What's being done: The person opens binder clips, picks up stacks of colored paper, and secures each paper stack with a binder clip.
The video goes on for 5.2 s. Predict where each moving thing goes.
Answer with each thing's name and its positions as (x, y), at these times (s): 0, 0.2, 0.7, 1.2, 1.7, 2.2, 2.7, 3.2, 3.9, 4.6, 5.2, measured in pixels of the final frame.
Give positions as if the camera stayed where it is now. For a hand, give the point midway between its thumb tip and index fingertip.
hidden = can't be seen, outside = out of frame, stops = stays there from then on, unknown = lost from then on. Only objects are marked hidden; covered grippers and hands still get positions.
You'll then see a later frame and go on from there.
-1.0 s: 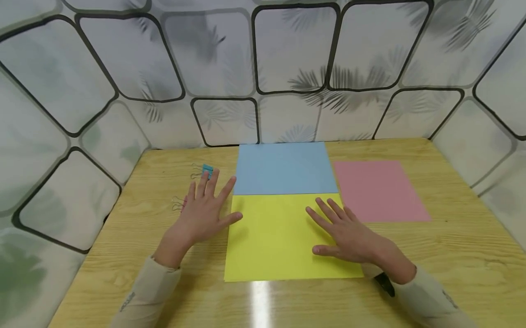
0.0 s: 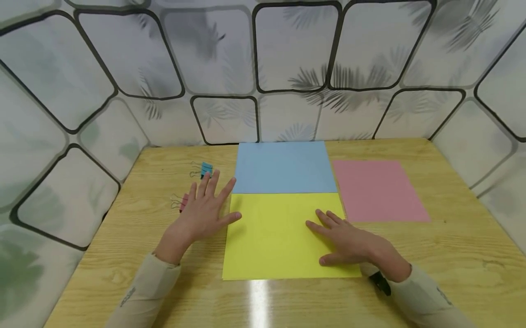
pink binder clip: (184, 202) (184, 202) (184, 202) (184, 202) (184, 202) (184, 202) (184, 202) (186, 205) (185, 208) (184, 192) (180, 181)

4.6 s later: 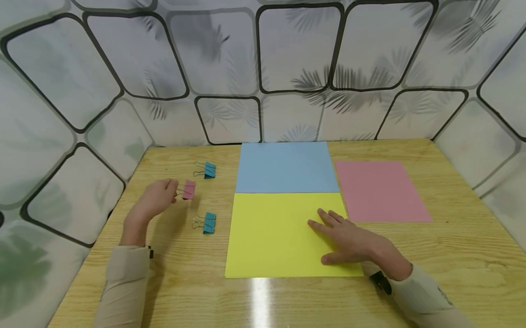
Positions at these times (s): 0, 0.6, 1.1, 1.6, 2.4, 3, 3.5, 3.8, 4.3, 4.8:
pink binder clip: (188, 190) (185, 179) (194, 190) (193, 179) (175, 163) (184, 163) (185, 165) (182, 164) stops
left hand: (177, 188) (175, 178) (186, 183) (185, 177) (172, 163) (181, 164) (180, 166) (178, 165) stops
right hand: (315, 240) (315, 240) (314, 240) (310, 233) (313, 220) (325, 209) (326, 212) (326, 212) (326, 210) (325, 205)

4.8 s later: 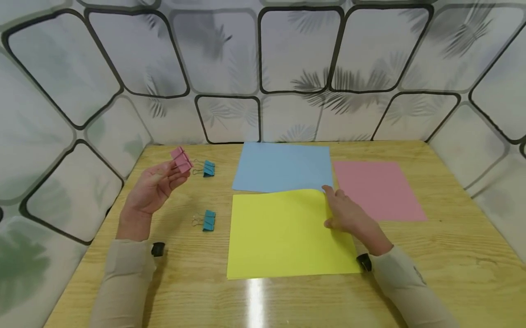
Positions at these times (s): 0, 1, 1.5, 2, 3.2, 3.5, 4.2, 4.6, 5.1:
pink binder clip: (182, 160) (176, 160) (176, 160) (184, 165) (227, 177) (228, 177) (228, 181) stops
yellow paper stack: (291, 232) (300, 224) (305, 210) (311, 190) (310, 183) (312, 183) (311, 184) (306, 186) (300, 189)
left hand: (177, 162) (172, 162) (172, 162) (177, 167) (217, 177) (219, 179) (219, 181) stops
right hand: (323, 203) (336, 196) (343, 187) (356, 171) (354, 161) (356, 161) (355, 162) (349, 162) (343, 163)

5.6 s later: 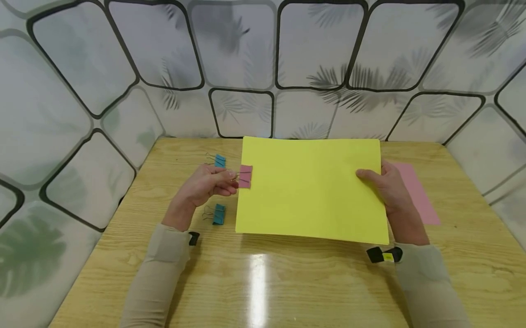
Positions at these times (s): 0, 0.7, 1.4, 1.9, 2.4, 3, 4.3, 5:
pink binder clip: (245, 177) (242, 172) (239, 170) (236, 175) (237, 184) (237, 194) (241, 208) (240, 214)
yellow paper stack: (312, 189) (308, 186) (306, 183) (302, 191) (303, 196) (302, 203) (299, 224) (294, 240)
left hand: (237, 177) (235, 172) (231, 168) (228, 173) (228, 180) (226, 195) (233, 208) (229, 206)
right hand: (356, 165) (355, 165) (352, 168) (347, 184) (349, 187) (360, 202) (355, 223) (348, 235)

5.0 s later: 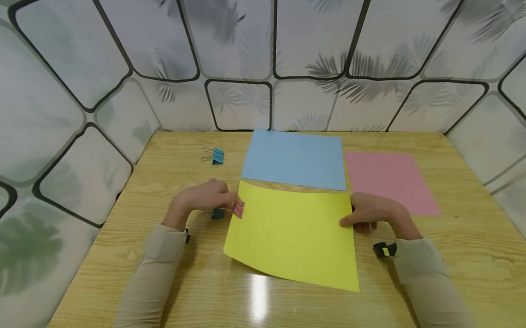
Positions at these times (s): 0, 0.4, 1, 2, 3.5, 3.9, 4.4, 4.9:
yellow paper stack: (293, 233) (297, 229) (298, 221) (298, 229) (302, 219) stops
left hand: (227, 200) (231, 197) (235, 198) (241, 207) (241, 209) (242, 208) (238, 209) (237, 197)
right hand: (348, 228) (352, 218) (338, 209) (343, 223) (344, 206) (345, 206) (344, 204) (336, 186)

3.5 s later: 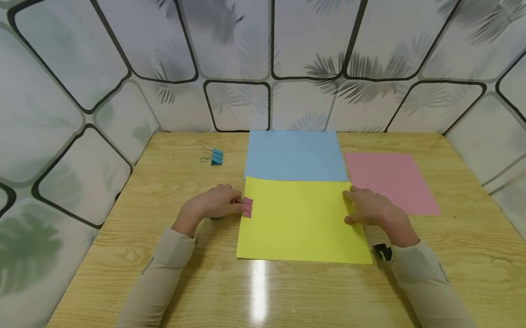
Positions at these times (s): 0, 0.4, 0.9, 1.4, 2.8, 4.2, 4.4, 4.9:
left hand: (240, 210) (241, 209) (237, 210) (236, 197) (228, 198) (214, 200) (213, 203) (211, 211)
right hand: (343, 207) (343, 207) (343, 205) (334, 186) unknown

